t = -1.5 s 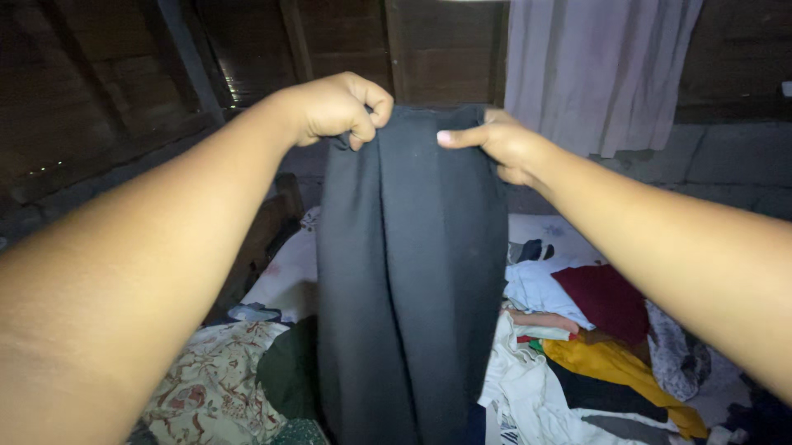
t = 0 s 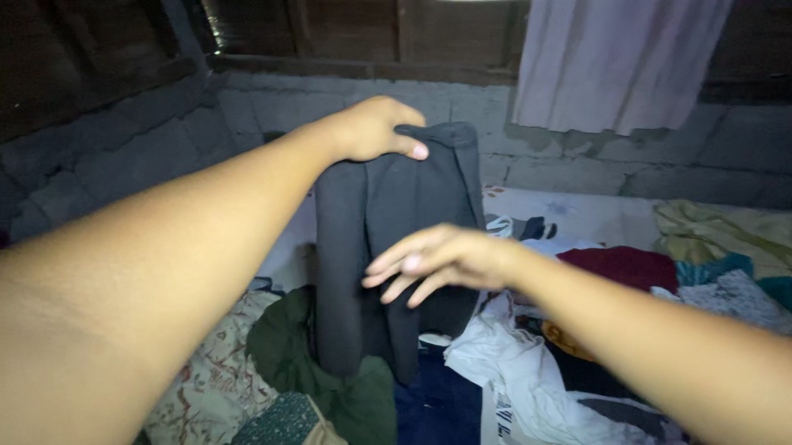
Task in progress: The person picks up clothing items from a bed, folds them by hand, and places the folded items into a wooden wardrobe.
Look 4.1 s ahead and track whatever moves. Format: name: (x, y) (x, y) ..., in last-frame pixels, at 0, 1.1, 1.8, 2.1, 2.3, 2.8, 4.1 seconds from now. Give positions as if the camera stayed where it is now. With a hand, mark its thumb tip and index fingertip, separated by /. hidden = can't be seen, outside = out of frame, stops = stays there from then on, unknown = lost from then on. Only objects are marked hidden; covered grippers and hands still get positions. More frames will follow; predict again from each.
black trousers: (396, 235) (442, 287) (453, 307) (440, 328) (387, 377) (367, 375) (372, 367)
left hand: (422, 155)/(420, 128) (316, 280)/(344, 266) (264, 342)/(283, 340) (253, 351)/(269, 350) (241, 370)/(254, 372) (272, 361)/(256, 329) (344, 282)/(357, 267)
right hand: (409, 262)/(378, 267) (420, 306)/(438, 280) (462, 321)/(476, 310) (482, 372)/(494, 368) (512, 420)/(521, 420) (390, 353)/(411, 320) (339, 368)/(339, 363)

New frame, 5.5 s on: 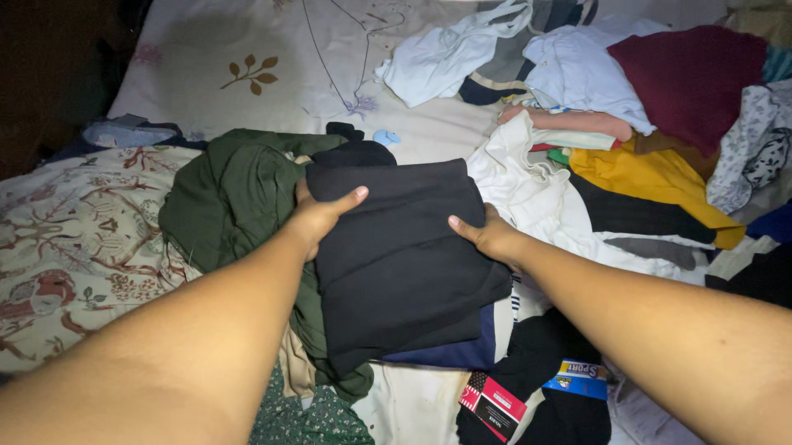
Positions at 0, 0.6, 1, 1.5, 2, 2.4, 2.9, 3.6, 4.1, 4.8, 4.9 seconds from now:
black trousers: (402, 260) (411, 259) (444, 260) (614, 197) outside outside outside hidden hidden hidden hidden
left hand: (364, 193)/(306, 180) (373, 195)/(371, 184) (406, 177)/(425, 180) outside outside outside outside unknown
right hand: (450, 218)/(488, 205) (461, 243)/(485, 219) (512, 251)/(497, 219) (729, 118)/(649, 135) outside outside unknown

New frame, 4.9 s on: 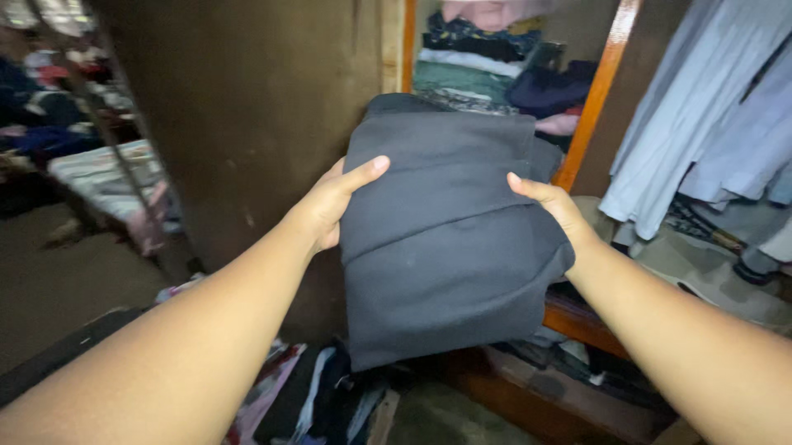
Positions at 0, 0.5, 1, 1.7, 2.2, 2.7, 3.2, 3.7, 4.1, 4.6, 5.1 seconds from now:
black trousers: (448, 232) (463, 178) (488, 136) (487, 102) (499, 153) (514, 167) (518, 143) (541, 112) (533, 145) (491, 173) (496, 202)
left hand: (386, 159)/(386, 154) (418, 119)/(419, 115) (442, 92)/(451, 90) (444, 84)/(443, 59) (461, 122)/(465, 107) (472, 138)/(477, 120) (468, 115)/(470, 99) (484, 69)/(495, 87) (484, 108)/(482, 132) (442, 183)/(434, 180) (504, 172)/(519, 119)
right hand: (512, 179)/(485, 194) (517, 139)/(503, 146) (535, 98)/(531, 92) (527, 95)/(535, 74) (538, 133)/(542, 124) (557, 152)/(565, 139) (557, 127)/(569, 106) (584, 71)/(602, 51) (556, 97)/(567, 79) (497, 148)/(500, 124) (499, 167)/(493, 168)

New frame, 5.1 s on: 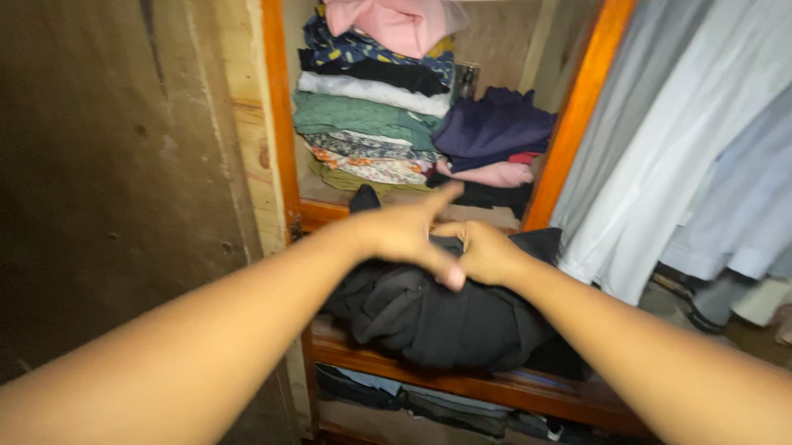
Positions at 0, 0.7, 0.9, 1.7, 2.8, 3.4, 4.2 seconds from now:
black trousers: (439, 303) (504, 366) (514, 366) (516, 324) (411, 342) outside hidden
left hand: (454, 275)/(452, 183) (489, 347)/(488, 315) (499, 341)/(495, 320) (513, 281)/(516, 270) (412, 326)/(407, 304) outside unknown
right hand: (436, 254)/(424, 249) (498, 337)/(501, 287) (506, 338)/(513, 283) (540, 292)/(549, 274) (476, 317)/(453, 277) outside unknown

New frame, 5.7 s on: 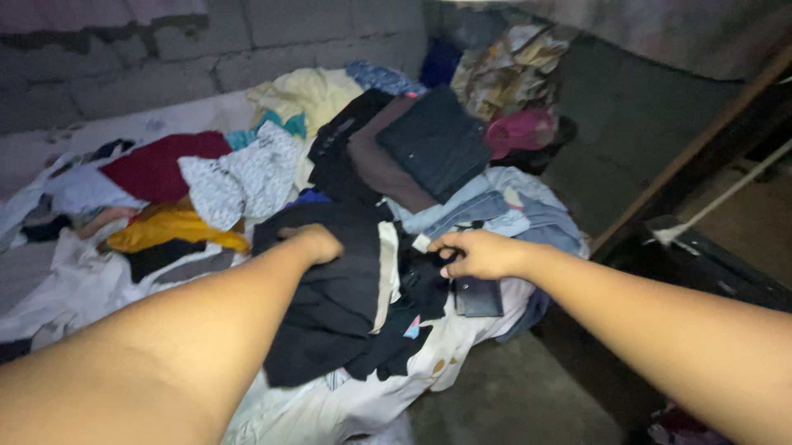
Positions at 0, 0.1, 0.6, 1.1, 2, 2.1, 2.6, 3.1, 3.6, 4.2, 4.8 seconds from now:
left hand: (340, 251)/(322, 242) (372, 243)/(357, 237) (576, 228)/(563, 219) outside/(766, 273) unknown
right hand: (448, 276)/(432, 249) (466, 270)/(450, 246) (602, 263)/(588, 251) outside/(776, 312) unknown

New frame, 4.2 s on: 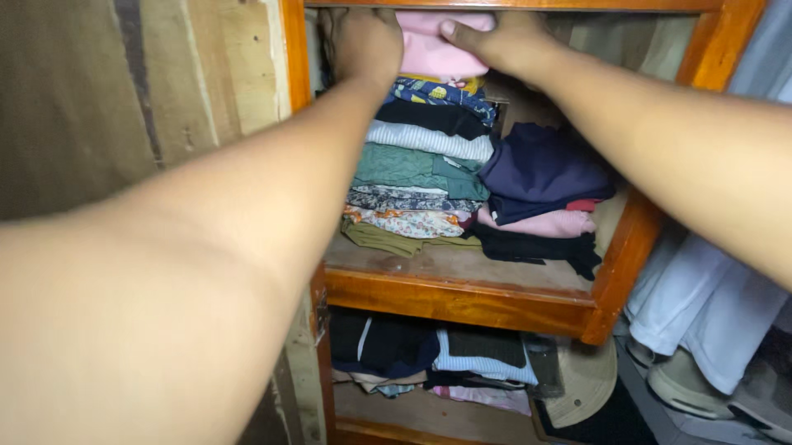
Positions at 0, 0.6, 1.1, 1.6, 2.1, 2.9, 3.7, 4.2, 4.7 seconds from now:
light pink folded garment: (431, 47) (431, 59) (428, 64) (429, 72) (427, 74) (445, 70) (428, 78) stops
small stack of folded navy, pink and black clothes: (544, 195) (544, 195) (544, 195) (544, 195) (544, 195) (548, 188) (555, 186) (557, 185) (567, 171)
left hand: (379, 1)/outside outside outside (421, 4)/outside outside (455, 34)/(429, 28) (521, 265)/(566, 219) (534, 224)/(563, 198) (531, 219)/(563, 165)
right hand: (444, 24)/(457, 7) (418, 11)/outside (418, 52)/(418, 42) (423, 65)/(420, 32) (444, 55)/(452, 28) (555, 246)/(523, 178) (573, 222)/(574, 202) (574, 212)/(575, 233) (551, 249)/(551, 235)

